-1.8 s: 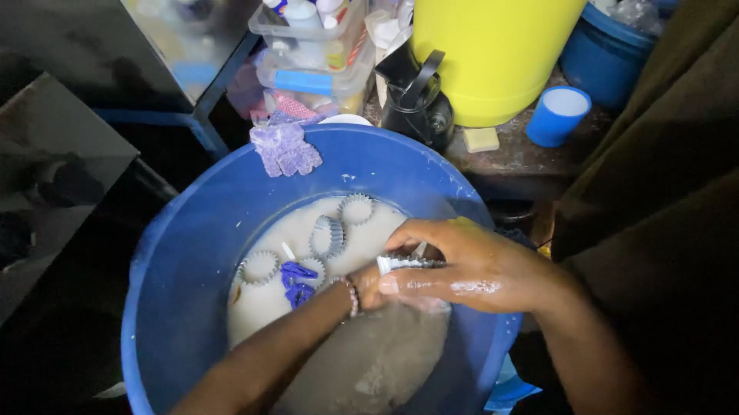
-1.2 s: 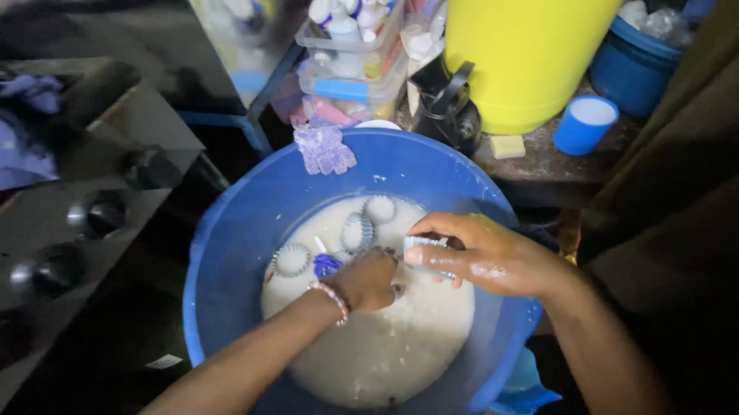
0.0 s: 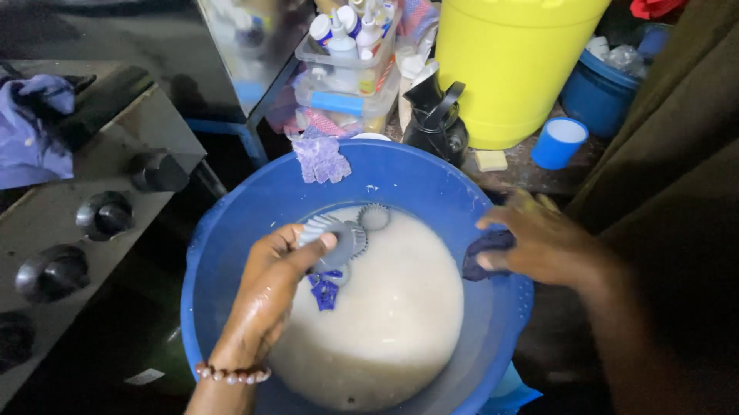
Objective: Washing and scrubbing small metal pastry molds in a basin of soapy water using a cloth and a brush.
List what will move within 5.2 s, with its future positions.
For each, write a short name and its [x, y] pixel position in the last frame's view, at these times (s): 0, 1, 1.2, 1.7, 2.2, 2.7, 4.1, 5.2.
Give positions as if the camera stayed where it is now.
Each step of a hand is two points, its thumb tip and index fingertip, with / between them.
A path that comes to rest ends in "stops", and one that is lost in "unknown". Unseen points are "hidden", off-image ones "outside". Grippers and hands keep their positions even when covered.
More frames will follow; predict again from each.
small fluted metal pastry mold: [328, 242] [290, 221] [292, 214] [288, 209] [300, 205] [285, 207] [293, 200] [292, 208]
dark blue cloth with yellow trim: [486, 254] [367, 288] [373, 274] [360, 280] [380, 304] [374, 253] [387, 259] [410, 232]
left hand: [332, 238]/[327, 245] [294, 214]/[295, 216] [296, 208]/[297, 209] [289, 201]/[290, 205] [300, 201]/[300, 204] [288, 200]/[289, 205] [295, 197]/[298, 201] [300, 203]/[297, 207]
right hand: [484, 263]/[478, 229] [374, 342]/[361, 294] [386, 320]/[367, 288] [360, 264]/[352, 255] [376, 336]/[370, 291] [360, 240]/[354, 233] [360, 205]/[362, 238] [379, 236]/[376, 206]

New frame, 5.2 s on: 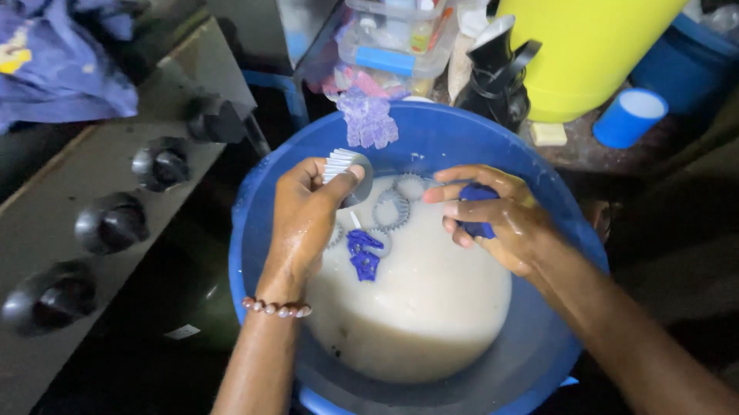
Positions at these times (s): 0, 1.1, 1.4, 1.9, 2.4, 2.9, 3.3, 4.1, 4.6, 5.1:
small fluted metal pastry mold: [349, 175] [359, 182] [354, 182] [359, 183] [359, 182] [357, 183] [364, 181] [371, 186] [410, 188] [412, 181]
dark blue cloth with yellow trim: [477, 210] [469, 222] [455, 211] [487, 204] [492, 194] [491, 196] [486, 203] [477, 216] [460, 177] [438, 191]
left hand: [359, 170]/[353, 174] [370, 179]/[363, 184] [368, 176]/[363, 181] [371, 177]/[365, 182] [372, 179]/[365, 182] [369, 178]/[363, 183] [375, 177]/[368, 181] [384, 184]/[376, 175] [427, 187]/[422, 178] [408, 183]/[420, 189]
right hand: [442, 212]/[438, 179] [445, 212]/[463, 231] [436, 209]/[439, 188] [460, 207]/[458, 185] [456, 179]/[448, 181] [458, 176]/[462, 207] [473, 159]/[478, 205] [471, 220]/[463, 192] [476, 153]/[484, 156] [443, 193]/[439, 163]

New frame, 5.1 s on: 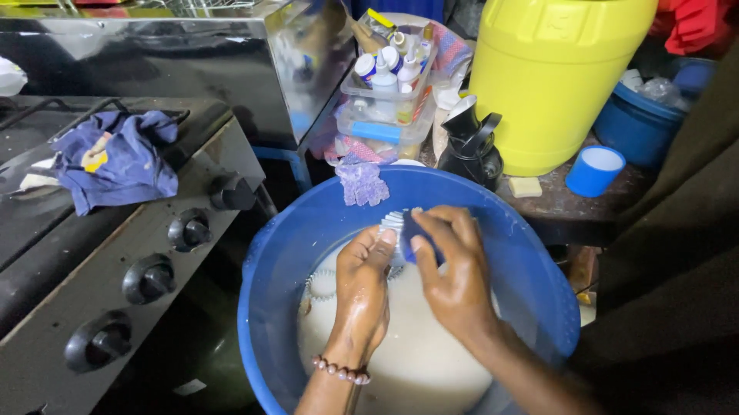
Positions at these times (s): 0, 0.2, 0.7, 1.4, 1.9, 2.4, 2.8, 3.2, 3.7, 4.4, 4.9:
small fluted metal pastry mold: [395, 228] [394, 226] [378, 225] [406, 266] [353, 242] [380, 238] [389, 225] [386, 244] [400, 251] [388, 234] [392, 248]
dark blue cloth with yellow trim: [416, 236] [414, 239] [425, 243] [430, 230] [398, 242] [456, 224] [441, 210] [412, 270] [427, 279] [462, 243] [433, 273]
left hand: [392, 231]/[402, 235] [390, 232]/[401, 240] [356, 220]/[368, 216] [402, 240]/[408, 233] [377, 216]/[381, 228] [363, 219]/[375, 212] [398, 245]/[380, 193] [411, 272]/[379, 189] [409, 284]/[409, 189] [404, 251]/[394, 222] [404, 265]/[404, 235]
right hand: [419, 237]/[415, 213] [413, 240]/[408, 216] [437, 232]/[434, 217] [443, 219]/[436, 201] [415, 246]/[414, 241] [506, 175]/[502, 162] [501, 190]/[484, 162] [405, 250]/[404, 208] [423, 213]/[421, 232] [469, 180]/[464, 181] [416, 221]/[422, 219]

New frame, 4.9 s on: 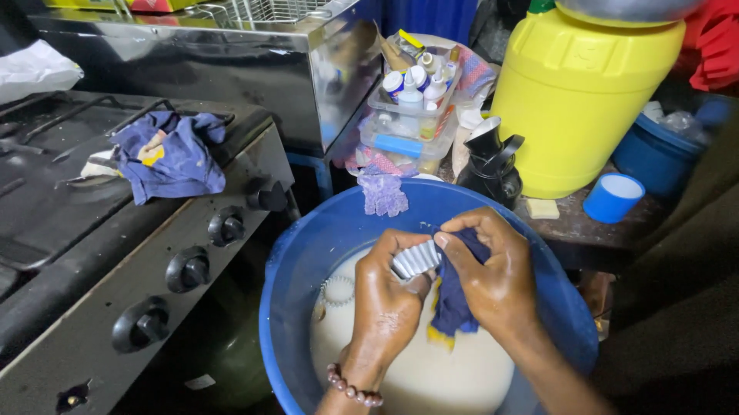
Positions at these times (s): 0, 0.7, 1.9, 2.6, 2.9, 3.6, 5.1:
small fluted metal pastry mold: [417, 259] [403, 241] [407, 238] hidden hidden hidden hidden
dark blue cloth with yellow trim: [456, 286] [467, 239] [447, 251] [421, 241] [422, 241] [416, 243] [391, 247]
left hand: [427, 277]/[429, 247] [419, 258]/[403, 229] [428, 243]/[422, 219] [400, 238]/[388, 206] [385, 251]/[390, 205] [352, 207]/[359, 224] [329, 204]/[347, 243]
right hand: [442, 234]/[447, 233] [502, 217]/[496, 170] [462, 221]/[442, 207] [468, 217]/[459, 198] [476, 221]/[469, 201] [465, 233]/[462, 213] [449, 247]/[457, 223]

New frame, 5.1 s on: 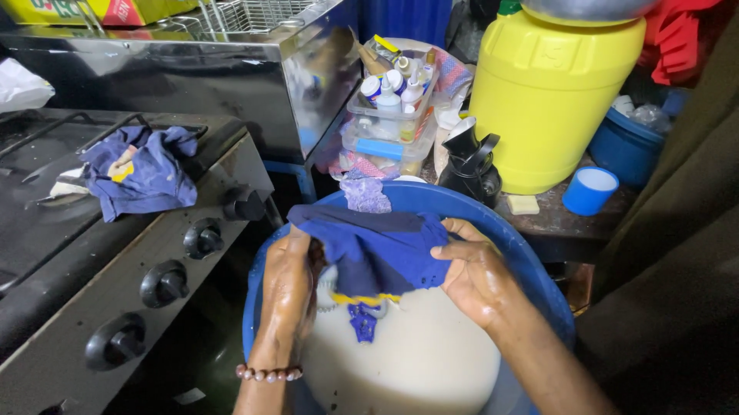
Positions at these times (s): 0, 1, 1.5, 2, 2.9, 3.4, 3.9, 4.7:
small fluted metal pastry mold: hidden [465, 205] [409, 227] [349, 252] hidden hidden [392, 264] hidden
dark blue cloth with yellow trim: [372, 251] [346, 264] [362, 272] [370, 291] [390, 281] [395, 285] [386, 274] [385, 272]
left hand: [308, 212]/[327, 250] [334, 266]/[349, 274] [358, 237]/[381, 262] [317, 227]/[333, 214] [380, 244]/[381, 267] [384, 249]/[394, 264] [378, 267]/[393, 244] [396, 253]/[399, 240]
right hand: [430, 249]/[437, 224] [480, 216]/[498, 195] [374, 289]/[370, 247] [380, 300]/[374, 287] [421, 265]/[413, 254] [411, 259]/[410, 249] [427, 261]/[407, 248] [422, 255]/[411, 240]

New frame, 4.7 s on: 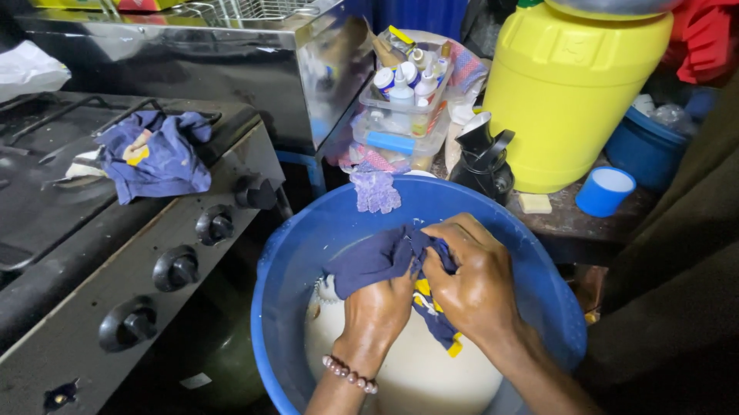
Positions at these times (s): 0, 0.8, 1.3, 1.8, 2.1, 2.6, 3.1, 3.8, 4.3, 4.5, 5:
small fluted metal pastry mold: hidden hidden hidden [409, 246] [408, 257] [394, 257] [407, 246] [409, 240] [407, 261] [404, 262] [398, 250]
dark blue cloth with yellow trim: [398, 263] [402, 260] [395, 257] [416, 267] [402, 279] [394, 278] [399, 268] [398, 263] [425, 290] [408, 292] [396, 268]
left hand: [410, 243]/[413, 231] [382, 233]/[392, 237] [398, 243]/[399, 249] [385, 237]/[395, 226] [385, 243]/[397, 243] [373, 245]/[377, 266] [381, 243]/[395, 245] [375, 243]/[381, 251] [390, 257]/[397, 230] [402, 265]/[408, 228] [396, 260]/[414, 239]
right hand: [436, 247]/[425, 232] [431, 243]/[421, 235] [440, 244]/[422, 228] [452, 236]/[441, 198] [434, 255]/[418, 233] [415, 258]/[403, 239] [437, 257]/[422, 229] [440, 251]/[426, 226] [460, 241]/[443, 213] [417, 247]/[422, 256] [412, 258]/[414, 254]

